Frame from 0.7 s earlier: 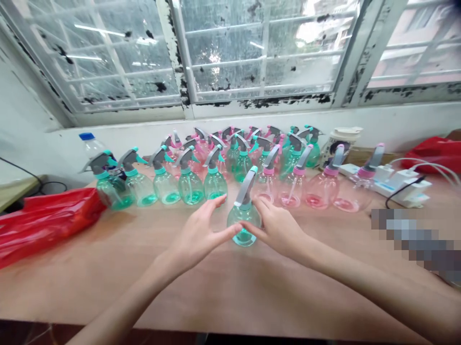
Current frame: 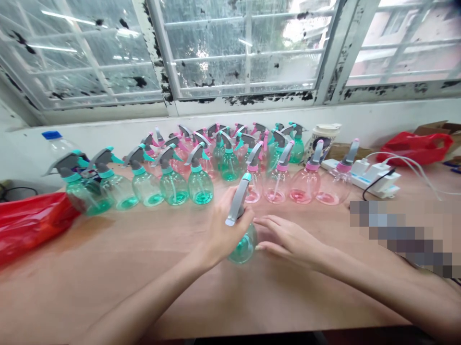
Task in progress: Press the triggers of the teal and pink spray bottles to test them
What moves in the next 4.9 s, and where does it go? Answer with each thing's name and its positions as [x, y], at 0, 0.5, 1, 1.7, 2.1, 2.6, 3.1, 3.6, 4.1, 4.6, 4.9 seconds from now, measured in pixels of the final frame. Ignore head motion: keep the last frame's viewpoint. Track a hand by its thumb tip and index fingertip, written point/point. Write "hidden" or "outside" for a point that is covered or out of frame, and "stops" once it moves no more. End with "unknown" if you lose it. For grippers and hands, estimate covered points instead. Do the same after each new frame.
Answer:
teal spray bottle with grey trigger head: [241, 230] [241, 210] [240, 207] stops
left hand: [246, 209]/[254, 190] [249, 198]/[259, 184] [245, 196]/[251, 192] [251, 199]/[262, 185] [249, 199]/[256, 191] [248, 199]/[259, 183] [249, 197]/[258, 179] [249, 199]/[259, 183] [246, 198]/[255, 187] [252, 193]/[257, 176] [252, 192]/[256, 177]
right hand: [257, 246]/[252, 222] [264, 228]/[257, 218] stops

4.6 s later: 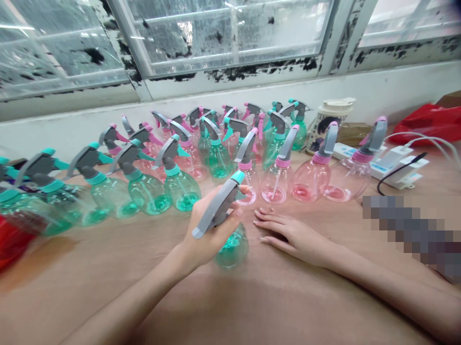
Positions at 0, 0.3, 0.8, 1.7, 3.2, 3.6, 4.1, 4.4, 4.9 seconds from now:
teal spray bottle with grey trigger head: [229, 231] [229, 230] [227, 232] [229, 228] [229, 229] [228, 231] [215, 194] [213, 184] [214, 179]
left hand: [243, 209]/[250, 183] [243, 208]/[249, 185] [240, 211]/[238, 210] [239, 206]/[246, 182] [244, 208]/[232, 187] [238, 230]/[230, 205] [219, 186]/[209, 183] [217, 176]/[206, 177] [216, 169]/[207, 165]

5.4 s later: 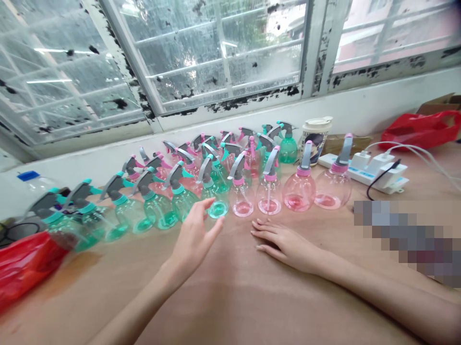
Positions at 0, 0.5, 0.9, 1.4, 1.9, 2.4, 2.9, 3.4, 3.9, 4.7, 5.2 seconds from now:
pink spray bottle with grey trigger head: [241, 191] [240, 181] [240, 213] [242, 263] [229, 263] [230, 250] [232, 246] stops
left hand: [221, 215]/[217, 200] [251, 194]/[248, 180] [249, 225]/[249, 206] [230, 300]/[227, 281] [234, 245]/[237, 217] [235, 239]/[248, 213] [235, 237]/[250, 212] [240, 240]/[253, 204] [238, 240]/[251, 222] [237, 239]/[252, 212] [239, 234]/[247, 206]
right hand: [259, 249]/[249, 234] [262, 243]/[253, 237] [261, 247]/[264, 213] [253, 304]/[244, 241] [254, 292]/[236, 240] [269, 251]/[258, 226] [269, 256]/[258, 232] stops

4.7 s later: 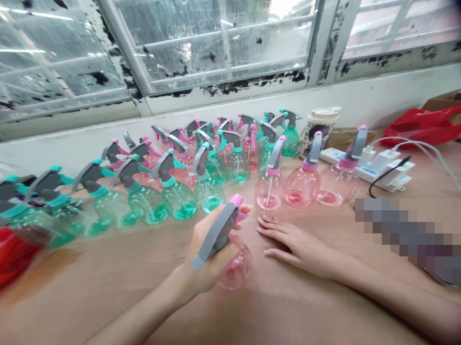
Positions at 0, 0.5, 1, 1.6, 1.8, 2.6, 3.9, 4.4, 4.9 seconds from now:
left hand: [235, 242]/[254, 212] [238, 237]/[248, 205] unknown

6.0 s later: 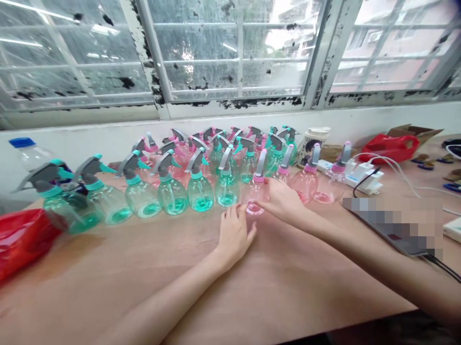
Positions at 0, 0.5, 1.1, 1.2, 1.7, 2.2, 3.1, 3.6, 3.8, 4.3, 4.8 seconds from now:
pink spray bottle with grey trigger head: [256, 189] [254, 179] [257, 173] stops
pink spray bottle with grey trigger head: [282, 172] [282, 172] [282, 172] [282, 172] [281, 176] [289, 199] [281, 222] [280, 213] stops
left hand: [252, 223]/[248, 205] [251, 226]/[249, 216] [251, 225]/[251, 217] [251, 225]/[251, 217] [251, 225]/[251, 218] [272, 222]/[265, 204] [275, 212]/[284, 193] [274, 209]/[282, 201] [275, 209]/[284, 200] [278, 207]/[281, 206] [277, 208]/[289, 194]
right hand: [253, 199]/[260, 182] [253, 190]/[256, 174] [285, 186]/[284, 182] [289, 183]/[289, 176] [276, 182]/[285, 172] [282, 207]/[289, 194] [286, 225]/[279, 210] [273, 222]/[268, 209] [275, 223]/[268, 209] stops

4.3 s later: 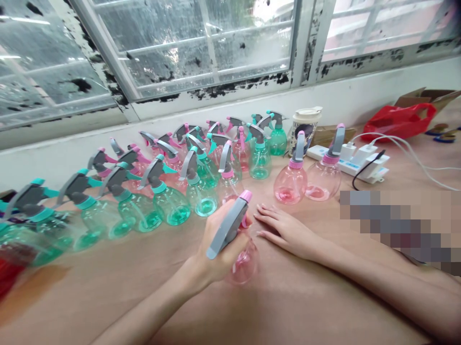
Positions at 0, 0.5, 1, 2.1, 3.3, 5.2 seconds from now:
left hand: [243, 234]/[248, 230] [244, 233]/[260, 211] [245, 232]/[258, 213] [245, 228]/[249, 223] [245, 222]/[249, 219] [245, 218]/[251, 219]

